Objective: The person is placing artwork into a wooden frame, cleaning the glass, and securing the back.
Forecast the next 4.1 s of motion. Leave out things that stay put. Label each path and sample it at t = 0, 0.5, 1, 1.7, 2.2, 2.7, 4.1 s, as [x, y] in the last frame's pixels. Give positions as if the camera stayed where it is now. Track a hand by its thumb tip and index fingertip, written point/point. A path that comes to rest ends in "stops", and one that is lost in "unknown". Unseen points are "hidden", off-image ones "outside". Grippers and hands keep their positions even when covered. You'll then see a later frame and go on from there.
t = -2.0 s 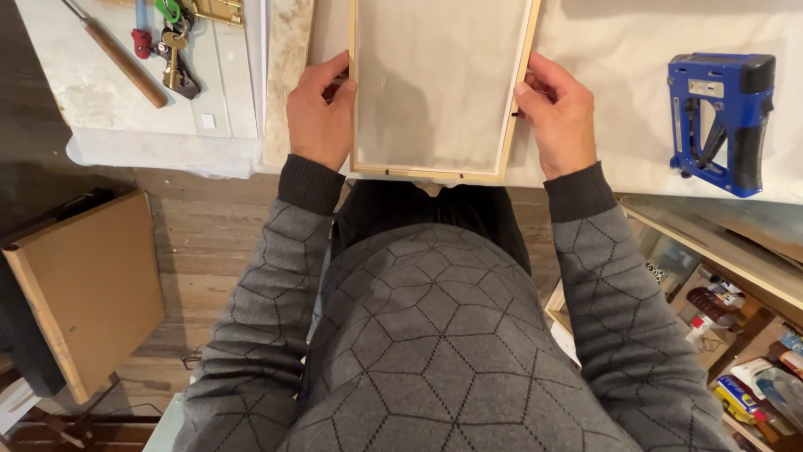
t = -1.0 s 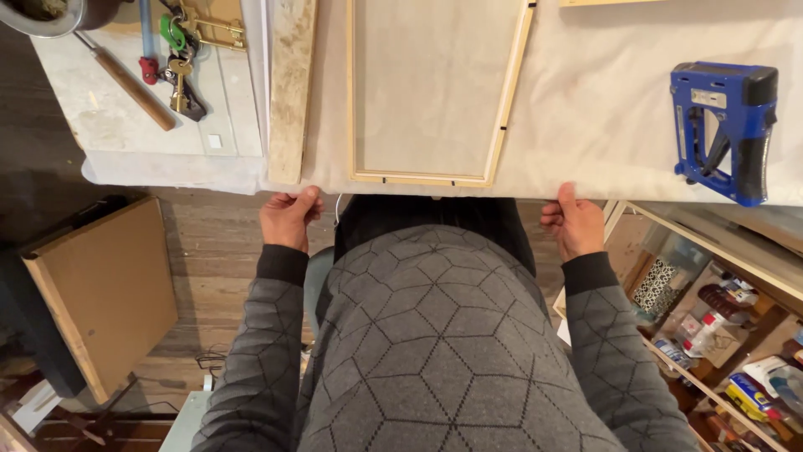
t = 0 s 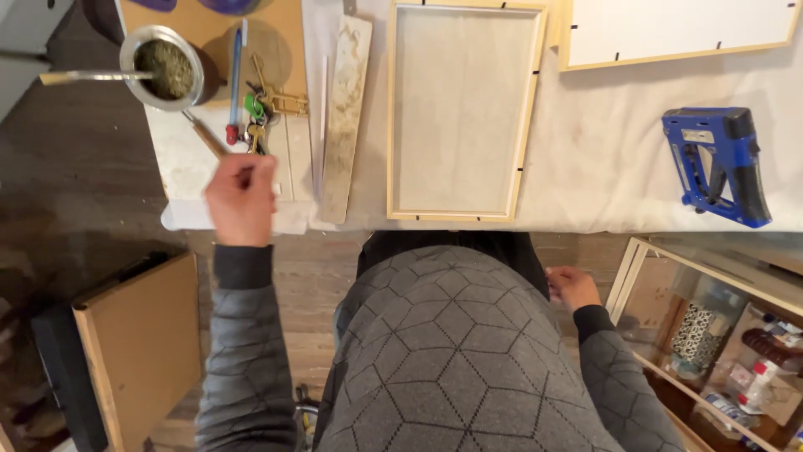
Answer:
flat brush with orange handle: hidden hidden hidden [497, 88] [426, 148] [459, 159] [453, 188]
right hand: [551, 269]/[548, 275] [549, 290]/[548, 289] [572, 293]/[570, 296] [475, 95]/[465, 79] [413, 143]/[400, 136] [454, 155]/[442, 141] [452, 204]/[433, 200]

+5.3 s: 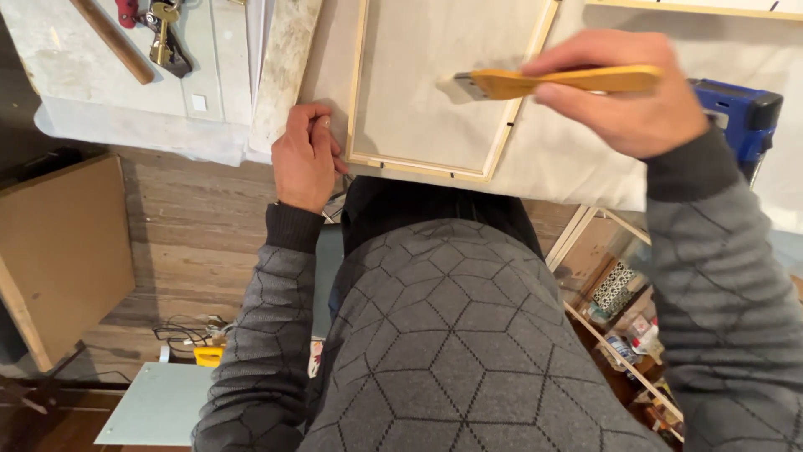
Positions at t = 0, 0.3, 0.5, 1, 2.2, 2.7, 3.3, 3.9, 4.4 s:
flat brush with orange handle: [546, 83] [519, 150] [520, 119] [531, 147] [522, 101] [480, 112] [524, 92] [522, 141] [531, 281]
right hand: [540, 93]/[529, 73] [517, 162]/[498, 145] [508, 135]/[499, 122] [519, 161]/[505, 146] [518, 120]/[505, 112] [494, 129]/[473, 118] [528, 97]/[523, 81] [562, 135]/[556, 119] [531, 273]/[524, 271]

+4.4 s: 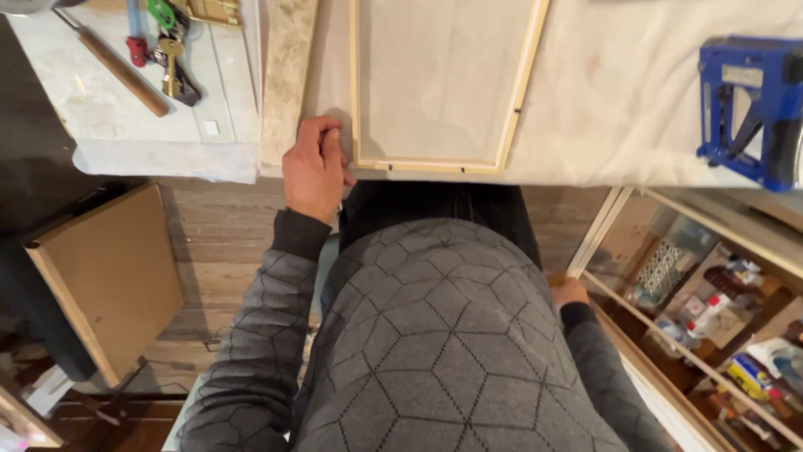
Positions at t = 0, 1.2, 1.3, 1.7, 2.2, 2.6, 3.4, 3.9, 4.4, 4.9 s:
small light wooden frame with glass: [443, 48] [443, 48] [443, 48] [443, 48] [443, 48] [443, 48] [443, 48] [443, 48] [443, 48] [432, 81]
flat brush with orange handle: [556, 279] [585, 23] [547, 14] [404, 214] [391, 256] [439, 228] [502, 214] [549, 177] [603, 99] [621, 151]
left hand: [333, 133]/[338, 128] [308, 97]/[311, 91] [300, 140]/[304, 139] [327, 261]/[330, 260] [347, 251]/[349, 250] [338, 249]/[340, 251] [326, 240]/[328, 238] [321, 221]/[322, 221] [335, 220]/[333, 212] [362, 200]/[359, 187]
right hand: [555, 270]/[548, 268] [566, 25]/[556, 10] [492, 49]/[486, 14] [429, 207]/[406, 205] [389, 238]/[376, 242] [464, 191]/[445, 200] [522, 201]/[491, 200] [539, 198]/[534, 193] [581, 114]/[618, 95] [475, 204]/[483, 197]

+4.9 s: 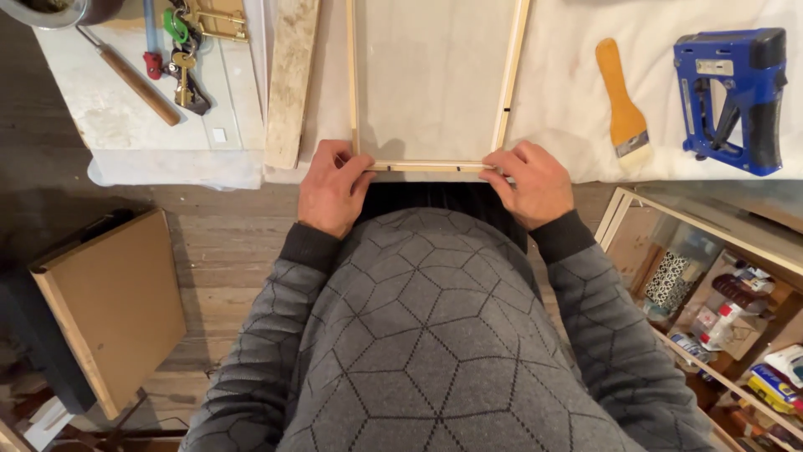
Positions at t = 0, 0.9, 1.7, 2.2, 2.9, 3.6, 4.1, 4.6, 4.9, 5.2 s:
small light wooden frame with glass: [435, 50] [434, 51] [438, 57] [440, 60] [436, 62] [435, 62] [438, 64] [434, 66] [436, 68] [442, 75]
left hand: [371, 175]/[368, 159] [364, 150]/[341, 116] [352, 131]/[349, 109] [357, 140]/[353, 110] [356, 140]/[351, 111] [355, 139]/[349, 110] [356, 149]/[351, 116] [355, 151]/[350, 117] [351, 155]/[351, 119] [358, 164]/[360, 123]
right hand: [484, 172]/[490, 164] [507, 135]/[520, 115] [512, 119]/[513, 97] [507, 124]/[512, 98] [510, 121]/[514, 101] [511, 119]/[511, 99] stops

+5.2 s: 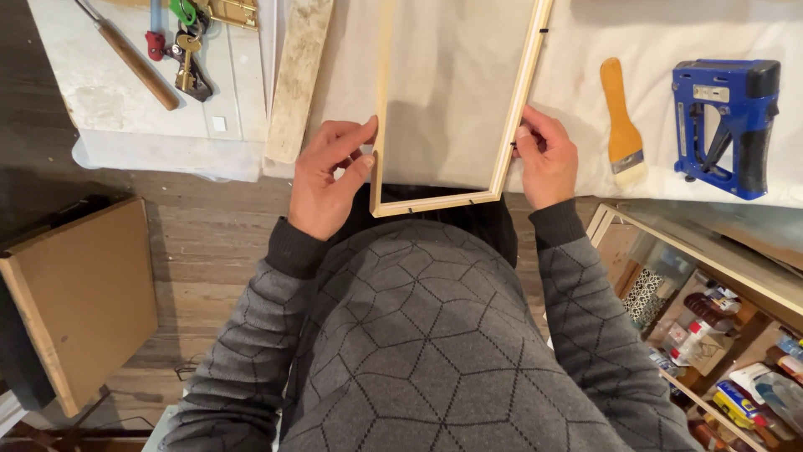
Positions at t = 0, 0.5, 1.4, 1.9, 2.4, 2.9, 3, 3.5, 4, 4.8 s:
left hand: [369, 163]/[375, 123] [376, 166]/[383, 125] [368, 157]/[367, 115] [368, 157]/[367, 116] [367, 156]/[366, 114] [365, 153]/[365, 115] stops

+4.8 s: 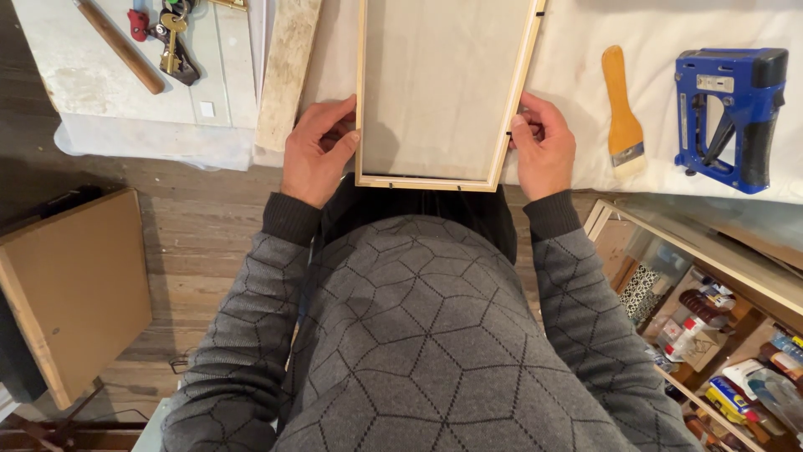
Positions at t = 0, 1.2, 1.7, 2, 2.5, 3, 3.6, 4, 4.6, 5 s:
small light wooden frame with glass: [444, 63] [413, 154] [413, 154] [413, 154] [413, 154] [413, 154] [413, 154] [413, 154] hidden hidden
flat brush with orange handle: [624, 114] [624, 114] [624, 114] [624, 114] [596, 113] [570, 112] [618, 179] [564, 221] [579, 115] [574, 116]
dark green scooter art print: hidden hidden hidden hidden outside [428, 5] [417, 63] [406, 78] [440, 81] [434, 116]
left hand: [357, 137]/[355, 99] [336, 118]/[337, 104] [379, 125]/[377, 105] [405, 111]/[402, 89] [505, 88]/[504, 2] [376, 176]/[368, 135] [383, 209]/[377, 178] [388, 220]/[373, 184] [399, 235]/[396, 211] [382, 248]/[385, 230]
right hand: [518, 119]/[521, 96] outside unknown

